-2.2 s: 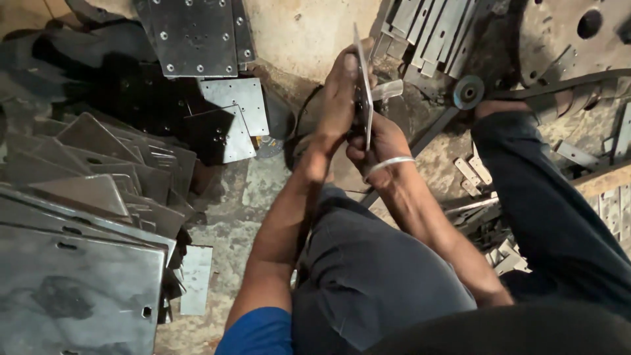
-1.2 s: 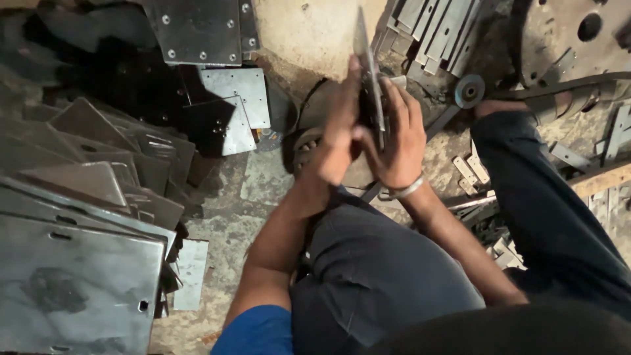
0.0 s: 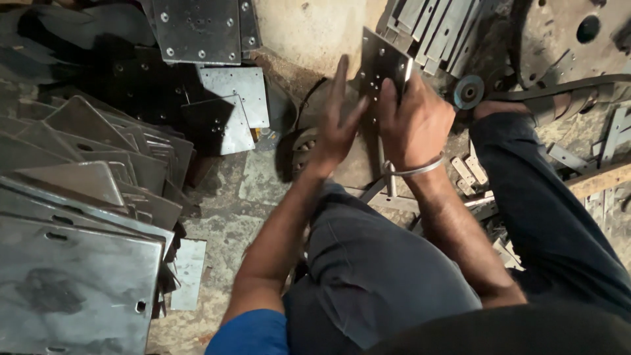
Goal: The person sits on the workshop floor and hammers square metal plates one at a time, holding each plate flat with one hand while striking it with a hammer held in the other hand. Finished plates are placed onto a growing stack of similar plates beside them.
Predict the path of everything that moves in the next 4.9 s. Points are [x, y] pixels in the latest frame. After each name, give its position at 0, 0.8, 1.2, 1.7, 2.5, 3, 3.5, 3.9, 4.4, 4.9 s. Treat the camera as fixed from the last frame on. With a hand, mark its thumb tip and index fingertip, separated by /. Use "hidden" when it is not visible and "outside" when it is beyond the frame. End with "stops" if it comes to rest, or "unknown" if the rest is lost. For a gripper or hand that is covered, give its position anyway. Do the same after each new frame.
hammer: [388, 168] [389, 123] [518, 130] [457, 116] [396, 97] [397, 112] [396, 114] [393, 115] [399, 113] [401, 110]
square metal plate with holes: [385, 77] [305, 64] [308, 62] [308, 60] [308, 66] [340, 47] [340, 34] [326, 28] hidden hidden
left hand: [363, 97]/[345, 61] [298, 76]/[306, 75] [300, 76]/[306, 73] [300, 74]/[305, 72] [296, 81]/[300, 74] [345, 76]/[328, 44] [352, 59]/[333, 25] [333, 21]/[325, 23] outside [239, 25]/[157, 6]
right hand: [386, 82]/[398, 87] [378, 144]/[391, 138] [422, 169]/[398, 138] [384, 115]/[379, 109] [391, 113]/[387, 131] [388, 128]/[388, 141] [389, 128]/[390, 144] [386, 129]/[386, 141] [388, 127]/[390, 139] [393, 128]/[391, 136]

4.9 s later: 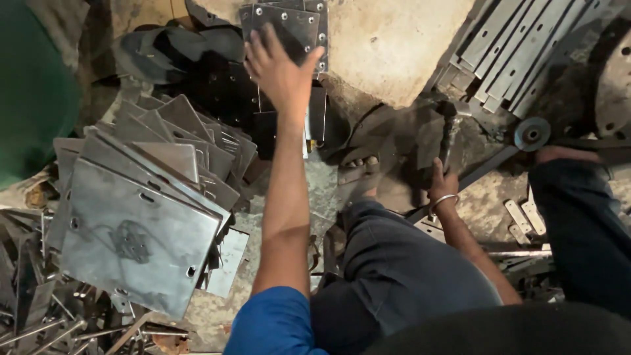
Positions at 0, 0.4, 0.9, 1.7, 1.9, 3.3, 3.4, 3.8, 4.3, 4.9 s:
hammer: [448, 144] [443, 144] [440, 149] [440, 147] [442, 145] [437, 153] [437, 151] [436, 155] stops
square metal plate with holes: [284, 39] [332, 42] [369, 51] [406, 65] [407, 63] [410, 70] [413, 63] [415, 57] [396, 65] [420, 56]
left hand: [315, 48]/[258, 27] [354, 67]/[327, 21] [340, 70]/[339, 48] [389, 87]/[401, 80] [382, 87]/[390, 84] [410, 98]/[407, 73] [417, 89]/[412, 60] [420, 74]/[414, 47] [401, 82]/[396, 59] [424, 76]/[414, 55]
right hand: [437, 159]/[435, 168] [432, 157]/[429, 175] [431, 160]/[433, 170] [430, 159]/[430, 171] [433, 160]/[431, 173] [430, 165]/[428, 179] [429, 167]/[427, 180] stops

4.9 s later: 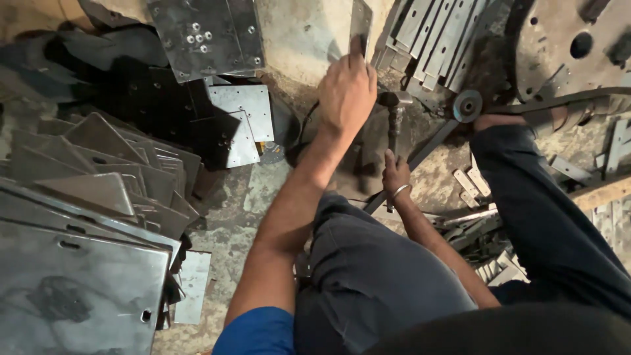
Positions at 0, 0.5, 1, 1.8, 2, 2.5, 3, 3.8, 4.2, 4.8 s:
square metal plate with holes: [361, 35] [358, 41] [355, 32] [362, 42] [361, 42] [340, 37] hidden hidden hidden hidden
square metal plate with holes: [197, 36] [197, 36] [197, 36] [197, 36] [197, 36] [197, 36] [197, 36] [260, 35] [357, 28] [346, 33]
left hand: [367, 59]/[354, 37] [363, 70]/[351, 44] [356, 55]/[346, 32] [369, 68]/[351, 38] [368, 67]/[351, 37] [343, 36]/[345, 42] [286, 36]/[234, 22] [276, 66]/[268, 57] [362, 35]/[350, 1] outside/[356, 6]
right hand: [388, 150]/[388, 163] [388, 150]/[387, 162] [389, 151]/[388, 161] [389, 153]/[388, 161] [389, 152]/[389, 161] [388, 155]/[394, 159] [392, 148]/[396, 152] [391, 149]/[394, 156] stops

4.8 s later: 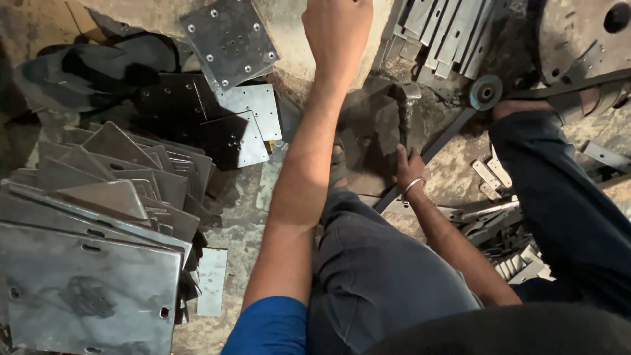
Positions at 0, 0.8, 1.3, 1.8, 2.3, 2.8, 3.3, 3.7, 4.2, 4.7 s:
square metal plate with holes: [343, 25] [333, 32] [339, 35] [354, 16] [359, 11] [345, 26] [352, 17] stops
left hand: outside [343, 51]/[336, 40] [340, 66]/[326, 42] [364, 33]/[351, 27] [362, 19]/[351, 18] [359, 51]/[338, 22] [355, 21]/[339, 10] [348, 0]/[341, 9] [349, 8]/[338, 0] [340, 2]/[333, 0]

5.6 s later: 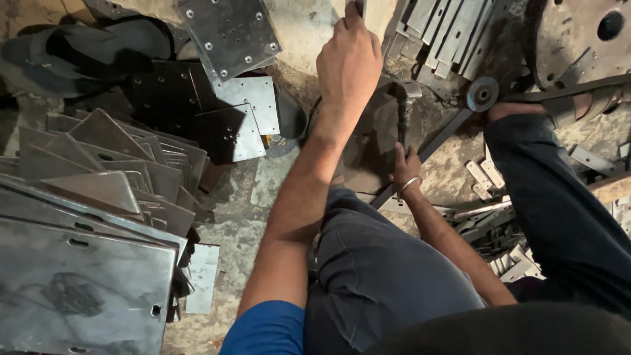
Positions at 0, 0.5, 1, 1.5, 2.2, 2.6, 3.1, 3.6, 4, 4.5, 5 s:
hammer: [402, 128] [403, 126] [400, 128] [450, 128] [421, 69] [392, 75] [404, 131] [403, 127] [401, 128] [399, 131] [398, 133]
square metal plate with holes: [358, 9] [334, 23] [313, 48] [316, 44] [314, 46] [317, 48] hidden hidden hidden hidden hidden
square metal plate with holes: [229, 31] [229, 31] [229, 31] [229, 31] [229, 31] [229, 31] [229, 31] [223, 6] outside [311, 52] [359, 4]
left hand: [365, 28]/[348, 6] [332, 59]/[329, 25] [300, 75]/[299, 82] [315, 68]/[315, 71] [313, 70]/[317, 77] [314, 75]/[319, 87] outside [278, 21]/outside outside [269, 75]/[303, 47] [374, 33]/[355, 0]
right hand: [397, 143]/[401, 148] [397, 142]/[407, 145] [394, 145]/[393, 157] [401, 128]/[404, 123] [403, 111]/[395, 118] [397, 94]/[392, 123] [396, 147]/[399, 155] [396, 144]/[397, 154] [396, 143]/[395, 152] [395, 147]/[392, 155] [394, 147]/[392, 157]

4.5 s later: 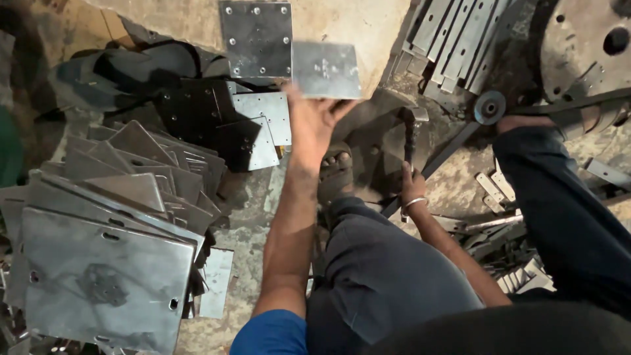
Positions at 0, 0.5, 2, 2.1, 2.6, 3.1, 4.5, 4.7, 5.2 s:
square metal plate with holes: [326, 70] [370, 28] hidden hidden hidden [354, 23] hidden [352, 21] hidden
left hand: [287, 87]/[319, 65] [382, 52]/[365, 24] [380, 21]/[370, 19] [377, 21]/[369, 23] [368, 16]/[362, 16] [363, 19]/[356, 20] [361, 13]/[352, 18] [367, 20]/[360, 35] [370, 7]/[362, 21]

